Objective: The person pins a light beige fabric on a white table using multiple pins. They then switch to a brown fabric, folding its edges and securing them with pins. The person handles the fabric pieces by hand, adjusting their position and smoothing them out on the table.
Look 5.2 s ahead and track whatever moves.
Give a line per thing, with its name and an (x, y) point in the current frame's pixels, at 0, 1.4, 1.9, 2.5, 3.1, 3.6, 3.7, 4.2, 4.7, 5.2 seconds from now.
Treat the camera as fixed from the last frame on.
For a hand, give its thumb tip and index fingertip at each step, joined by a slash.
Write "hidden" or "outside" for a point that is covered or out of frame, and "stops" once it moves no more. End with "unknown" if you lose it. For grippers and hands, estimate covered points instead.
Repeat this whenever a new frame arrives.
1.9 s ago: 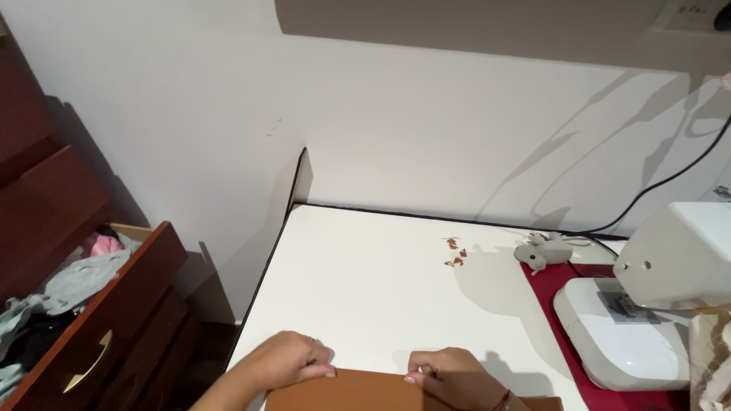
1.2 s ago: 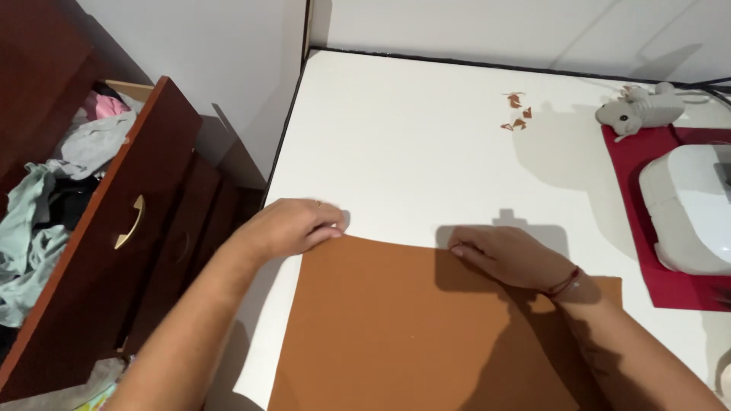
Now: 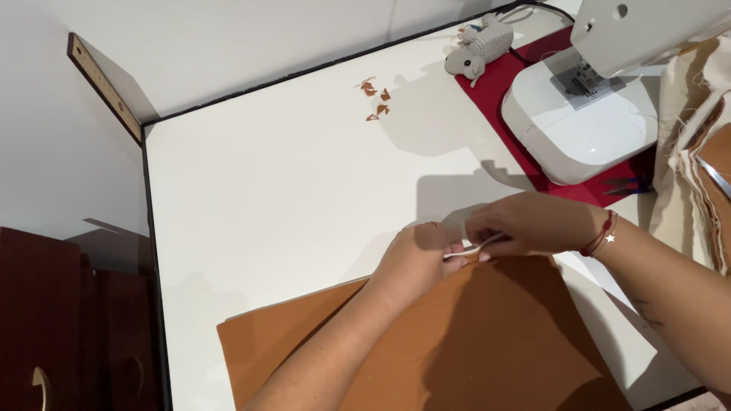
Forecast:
layered brown fabric panel: (440, 360) (431, 346) (415, 371) (424, 379) (430, 387) (426, 376) stops
left hand: (461, 259)/(457, 252) (455, 248)/(435, 253) (307, 287)/(291, 292) (379, 311)/(355, 266) (284, 348)/(254, 307) (287, 333)/(256, 291) (287, 334)/(255, 291) (289, 331)/(258, 290) (288, 335)/(258, 292) (287, 337)/(256, 294)
right hand: (479, 265)/(486, 246) (481, 239)/(479, 234) (469, 238)/(480, 229) (434, 313)/(426, 251) (505, 275)/(499, 215) outside outside outside outside outside

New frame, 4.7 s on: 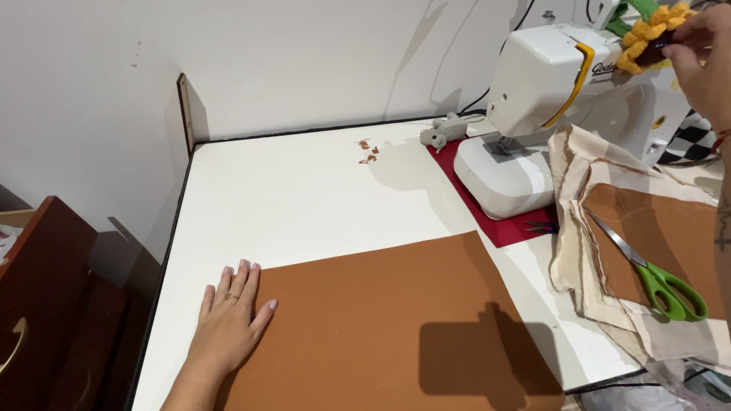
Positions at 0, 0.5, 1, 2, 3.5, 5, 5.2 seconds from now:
dark-headed sewing pin: hidden hidden hidden (353, 330) (302, 295) (303, 304) (298, 303)
left hand: (271, 302)/(256, 265) (270, 302)/(254, 265) (272, 299)/(256, 263) (256, 270)/(253, 254) (277, 308)/(278, 297) (281, 314)/(287, 302) (281, 313)/(288, 303)
right hand: (668, 45)/(681, 29) (670, 41)/(683, 31) (669, 35)/(682, 22) (357, 329)/(360, 327) (307, 296)/(309, 292) (308, 302)/(308, 298) (306, 301)/(305, 297)

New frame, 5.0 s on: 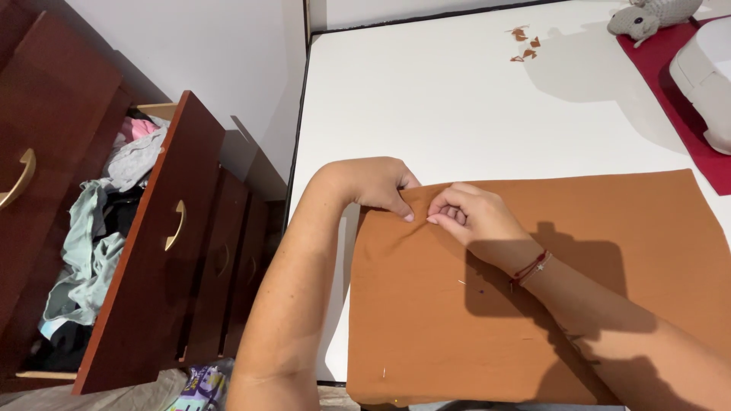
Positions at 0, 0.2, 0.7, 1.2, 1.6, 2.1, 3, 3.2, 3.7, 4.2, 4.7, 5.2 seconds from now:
layered brown fabric panel: (531, 285) (532, 283) (534, 282) (529, 271) (522, 278) (512, 263) (517, 273) stops
dark-headed sewing pin: (426, 219) (422, 218) (413, 205) stops
dark-headed sewing pin: (471, 287) (471, 287) (471, 287) (475, 281) (563, 233) (686, 152) (688, 166) (685, 167) (680, 168) (672, 172) (671, 179) (674, 183)
left hand: (410, 227)/(414, 216) (411, 227)/(415, 217) (396, 218)/(399, 205) (449, 172)/(422, 181) (517, 188)/(492, 184) (618, 185)/(590, 176) (649, 187)/(636, 178) (674, 185)/(655, 181) (673, 183)/(659, 183) (671, 182)/(657, 180) (678, 190)/(668, 178) (669, 197)/(665, 186)
right hand: (435, 218)/(435, 214) (434, 218)/(433, 213) (443, 204)/(440, 200) (465, 295)/(481, 284) (574, 242)/(576, 238) (715, 150)/(702, 149) (712, 162)/(710, 156) (709, 166)/(708, 159) (704, 169)/(705, 164) (693, 171)/(692, 170) (692, 175)/(695, 173) (693, 181)/(702, 176)

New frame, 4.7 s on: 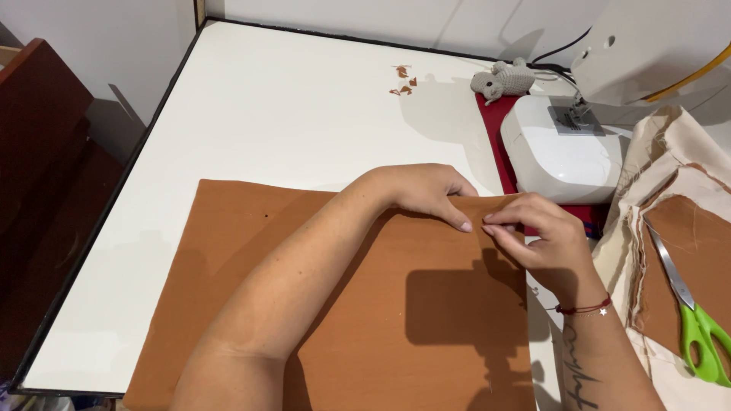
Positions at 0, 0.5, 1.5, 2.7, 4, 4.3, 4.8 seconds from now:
layered brown fabric panel: (352, 297) (351, 296) (352, 297) (349, 305) (363, 319) (431, 383) outside
left hand: (472, 234)/(473, 223) (464, 239)/(469, 229) (462, 242)/(471, 235) (333, 218)/(341, 188) (192, 330)/(207, 314) (224, 352)/(238, 330) outside
right hand: (484, 222)/(485, 221) (488, 228)/(493, 225) (479, 238)/(482, 235) (506, 220)/(502, 206) (537, 381)/(532, 344) outside outside

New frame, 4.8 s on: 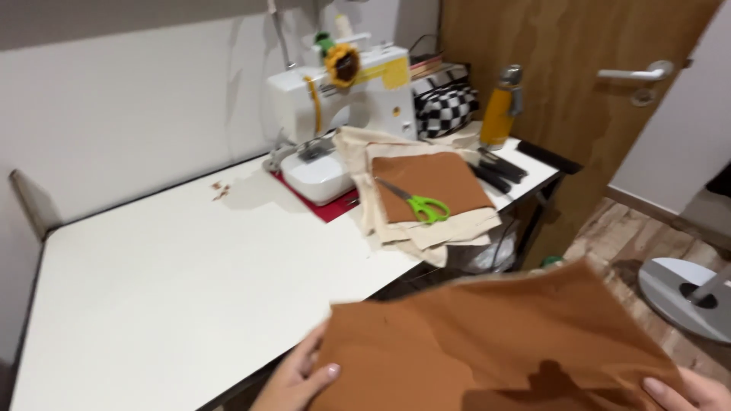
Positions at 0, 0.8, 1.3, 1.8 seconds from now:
layered brown fabric panel: (485, 365) outside outside outside
left hand: (336, 366)/(335, 318) (543, 350)/(560, 338) outside (527, 378)/(532, 373)
right hand: (644, 381)/(630, 364) outside unknown

